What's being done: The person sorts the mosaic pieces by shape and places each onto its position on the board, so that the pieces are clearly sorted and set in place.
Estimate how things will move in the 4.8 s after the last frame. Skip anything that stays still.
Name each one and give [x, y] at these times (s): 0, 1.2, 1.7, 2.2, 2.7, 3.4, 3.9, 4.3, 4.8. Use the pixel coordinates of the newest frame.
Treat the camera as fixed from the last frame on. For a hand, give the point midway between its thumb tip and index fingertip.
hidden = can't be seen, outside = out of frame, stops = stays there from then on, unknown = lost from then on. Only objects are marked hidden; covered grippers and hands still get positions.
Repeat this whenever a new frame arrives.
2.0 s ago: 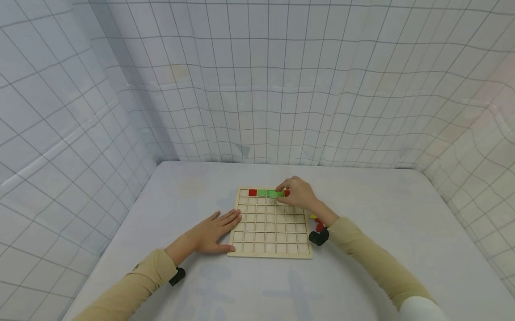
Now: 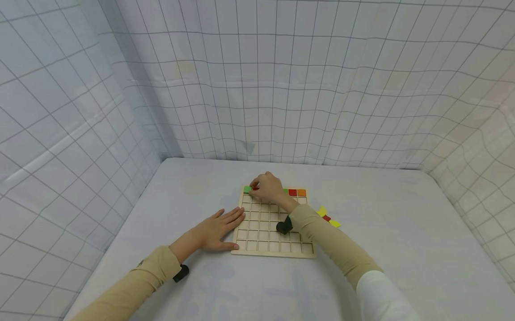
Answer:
right hand: [242, 190] [244, 189] [250, 187] [261, 186] [278, 186] [301, 190] [311, 199] [313, 205] [310, 213]

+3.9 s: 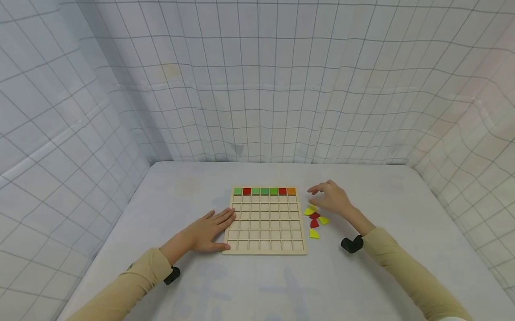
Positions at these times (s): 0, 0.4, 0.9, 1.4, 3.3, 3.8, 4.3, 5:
yellow quarter-circle tile: [309, 211] [309, 211] [308, 212] [309, 211] [297, 198] [294, 198] stops
right hand: [300, 197] [303, 203] [300, 211] [300, 212] [290, 199] [287, 199] stops

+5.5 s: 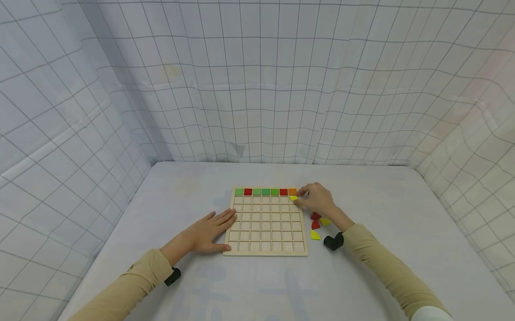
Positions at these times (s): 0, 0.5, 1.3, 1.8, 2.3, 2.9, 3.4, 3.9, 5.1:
yellow quarter-circle tile: hidden hidden [314, 209] [314, 209] [316, 209] [318, 210] [320, 210] [320, 209] [307, 199]
right hand: [287, 200] [289, 198] [303, 201] [305, 208] [307, 210] [311, 210] [314, 211] [316, 211] [301, 201]

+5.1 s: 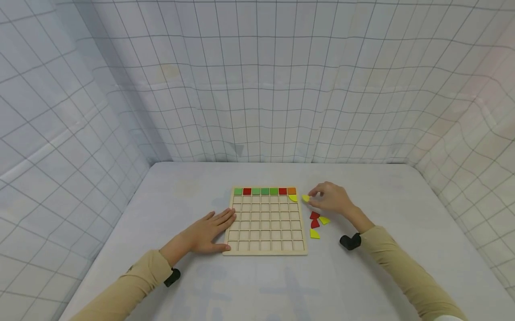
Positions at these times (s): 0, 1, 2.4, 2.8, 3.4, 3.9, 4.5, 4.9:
yellow quarter-circle tile: [306, 198] [292, 196] [284, 198] stops
right hand: [300, 200] [286, 198] [279, 199] [279, 199] [282, 198] [291, 200] [302, 204] [306, 210]

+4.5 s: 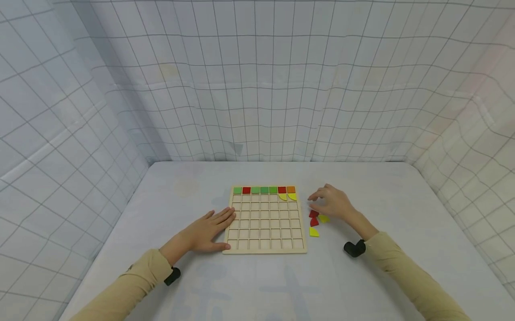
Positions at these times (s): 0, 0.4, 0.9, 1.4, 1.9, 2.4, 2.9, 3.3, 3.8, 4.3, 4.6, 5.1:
red quarter-circle tile: [314, 214] [314, 214] [314, 214] [313, 214] [311, 211] [311, 211] [311, 211] [312, 210] [309, 208] [304, 203] [299, 201] [291, 198]
right hand: [301, 203] [305, 208] [307, 212] [307, 213] [304, 213] [305, 211] [307, 211] [307, 212] [305, 209] [300, 204] [295, 202] [287, 199]

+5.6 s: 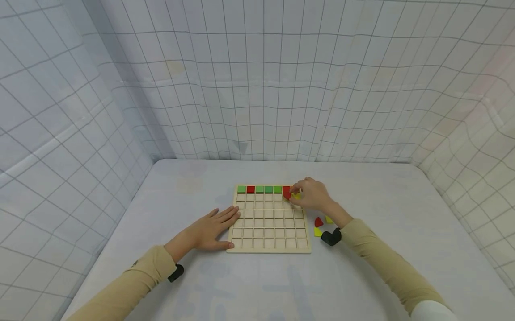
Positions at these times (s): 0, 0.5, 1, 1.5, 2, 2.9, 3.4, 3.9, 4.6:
right hand: [283, 197] [277, 197] [274, 197] [273, 197] [273, 196] [284, 196] [295, 198] [305, 205] [312, 219]

